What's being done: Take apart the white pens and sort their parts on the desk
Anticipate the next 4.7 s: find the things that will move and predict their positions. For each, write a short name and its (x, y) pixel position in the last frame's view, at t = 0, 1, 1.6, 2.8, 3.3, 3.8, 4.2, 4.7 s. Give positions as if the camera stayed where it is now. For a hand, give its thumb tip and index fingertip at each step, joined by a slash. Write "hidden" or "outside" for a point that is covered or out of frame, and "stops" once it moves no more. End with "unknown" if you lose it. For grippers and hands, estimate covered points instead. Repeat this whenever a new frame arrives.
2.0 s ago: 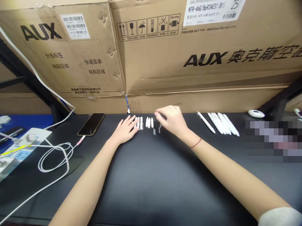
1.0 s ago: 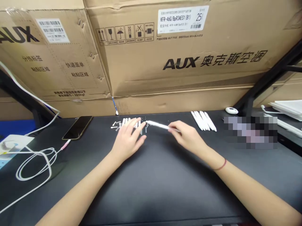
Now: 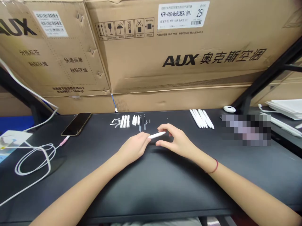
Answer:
white pen (barrel with clip): (152, 136) (142, 132) (137, 135) (113, 126) (115, 126) (118, 125) (125, 126) (126, 126)
white tapered pen tip section: hidden (152, 114) (146, 123) (132, 122) (133, 122) (135, 121) stops
thin pen ink refill: hidden hidden (136, 123) (108, 114) (110, 114) (114, 114) (125, 118) (126, 118)
left hand: (150, 139)/(151, 142) (146, 132)/(149, 137) (144, 128)/(145, 133) (113, 113)/(121, 121) (115, 114)/(122, 122) (118, 116)/(122, 119) (128, 119)/(131, 124) (127, 118)/(130, 123)
right hand: (158, 138)/(160, 138) (152, 115)/(156, 106) (145, 123)/(147, 116) (130, 129)/(129, 119) (131, 130)/(130, 119) (126, 111)/(126, 107) (124, 114)/(127, 115) (146, 119)/(145, 120)

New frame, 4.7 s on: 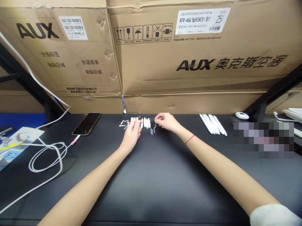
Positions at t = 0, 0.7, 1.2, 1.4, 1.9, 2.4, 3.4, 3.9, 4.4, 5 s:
white pen (barrel with clip): (139, 127) (144, 130) (141, 130) (141, 134) (154, 129) (156, 130) (157, 129) (151, 119) (137, 124) (140, 123)
thin pen ink refill: (141, 120) (147, 118) (154, 124) (153, 127) stops
small white pen clicker: hidden hidden hidden hidden hidden (152, 140) (128, 117) hidden hidden hidden
left hand: (140, 120)/(142, 125) (147, 123)/(148, 130) (141, 123)/(144, 125) (141, 122)/(144, 125) (150, 130)/(150, 131) (149, 133)/(156, 135) (127, 118)/(131, 122) (132, 120)/(133, 117) (136, 126)/(138, 121) (137, 127)/(138, 121)
right hand: (156, 122)/(155, 122) (146, 116)/(147, 120) (153, 120)/(154, 115) (153, 115)/(155, 115) (161, 123)/(157, 126) (166, 122)/(158, 121) (163, 122)/(159, 123) (156, 120)/(155, 119) (139, 126)/(137, 128) (145, 128)/(143, 129)

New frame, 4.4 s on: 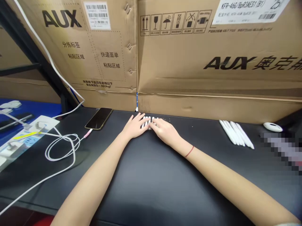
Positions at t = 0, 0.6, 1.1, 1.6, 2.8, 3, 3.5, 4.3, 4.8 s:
white pen (barrel with clip): (227, 132) (227, 132) (227, 132) (227, 132) (181, 141) (179, 142) (181, 140) (179, 141) (180, 142)
small white pen clicker: hidden hidden hidden hidden (153, 114) (153, 114) (153, 114) (140, 108) (139, 117)
left hand: (149, 125)/(150, 120) (150, 126)/(150, 120) (153, 130)/(151, 119) (153, 129)/(150, 115) (183, 143)/(173, 142) (185, 146)/(177, 150) (188, 145)/(188, 147) (137, 111)/(138, 112) (135, 116)/(135, 118)
right hand: (153, 125)/(150, 127) (159, 128)/(157, 129) (179, 124)/(175, 124) (224, 135)/(227, 134) (196, 142)/(195, 153) (199, 142)/(194, 148) (196, 139)/(192, 139) (199, 131)/(193, 135) (200, 132)/(195, 135)

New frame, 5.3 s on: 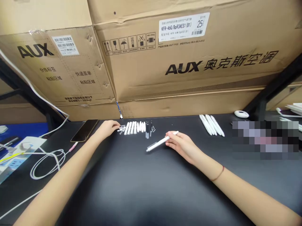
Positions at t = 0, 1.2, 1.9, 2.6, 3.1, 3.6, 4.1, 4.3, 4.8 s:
white pen (barrel with clip): (160, 143) (155, 142) (150, 139) (147, 140) (143, 142) (145, 143) (151, 144) (151, 144) (147, 142)
white tapered pen tip section: hidden hidden hidden (150, 119) (149, 129) (151, 132) (143, 128) stops
thin pen ink refill: hidden hidden hidden (147, 132) (138, 129) (142, 129) (150, 136) (149, 135) (144, 132)
small white pen clicker: (121, 127) (116, 132) hidden hidden hidden hidden hidden hidden hidden
left hand: (119, 126)/(120, 129) (158, 143)/(159, 144) (151, 139)/(152, 135) (148, 134)/(150, 139) (145, 132)/(149, 137) (151, 136)/(149, 140) (149, 138)/(150, 143) (148, 138)/(151, 142) (146, 134)/(149, 141)
right hand: (168, 132)/(167, 135) (149, 132)/(153, 130) (145, 130)/(150, 126) (148, 120)/(155, 112) (148, 129)/(153, 118) (150, 141)/(148, 124) (142, 135)/(141, 124) (143, 134)/(141, 123) (141, 126)/(144, 129)

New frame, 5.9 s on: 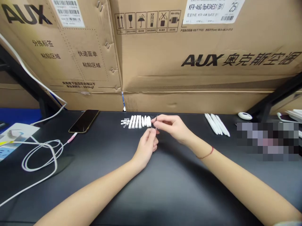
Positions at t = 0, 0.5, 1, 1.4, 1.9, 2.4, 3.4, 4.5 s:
white pen (barrel with clip): (152, 136) (153, 138) (149, 130) (163, 133) (163, 133) (164, 132) stops
small white pen clicker: hidden hidden hidden hidden hidden (157, 140) (123, 122) (122, 120)
left hand: (157, 127)/(157, 135) (153, 131)/(156, 134) (144, 121)/(143, 124) (162, 135)/(161, 134) (162, 133)/(163, 138) (156, 132)/(164, 136) (122, 124)/(123, 124) (120, 120)/(119, 123)
right hand: (155, 122)/(152, 124) (155, 117)/(156, 112) (154, 134)/(152, 131) (169, 122)/(162, 121) (168, 123)/(161, 118) (172, 119)/(163, 120) (171, 122)/(167, 127) (171, 121)/(167, 128)

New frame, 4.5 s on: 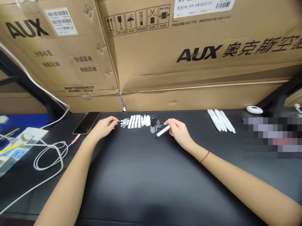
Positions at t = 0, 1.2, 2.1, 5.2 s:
white pen (barrel with clip): (163, 131) (146, 124) (131, 123) (137, 122)
white pen: (214, 121) (214, 121) (214, 121) (186, 119)
left hand: (118, 121)/(118, 124) (135, 119)/(137, 127) (122, 121)/(122, 115) (203, 169)/(205, 154)
right hand: (168, 120)/(165, 127) (150, 127)/(152, 126) (138, 129)/(136, 115) (196, 126)/(194, 126)

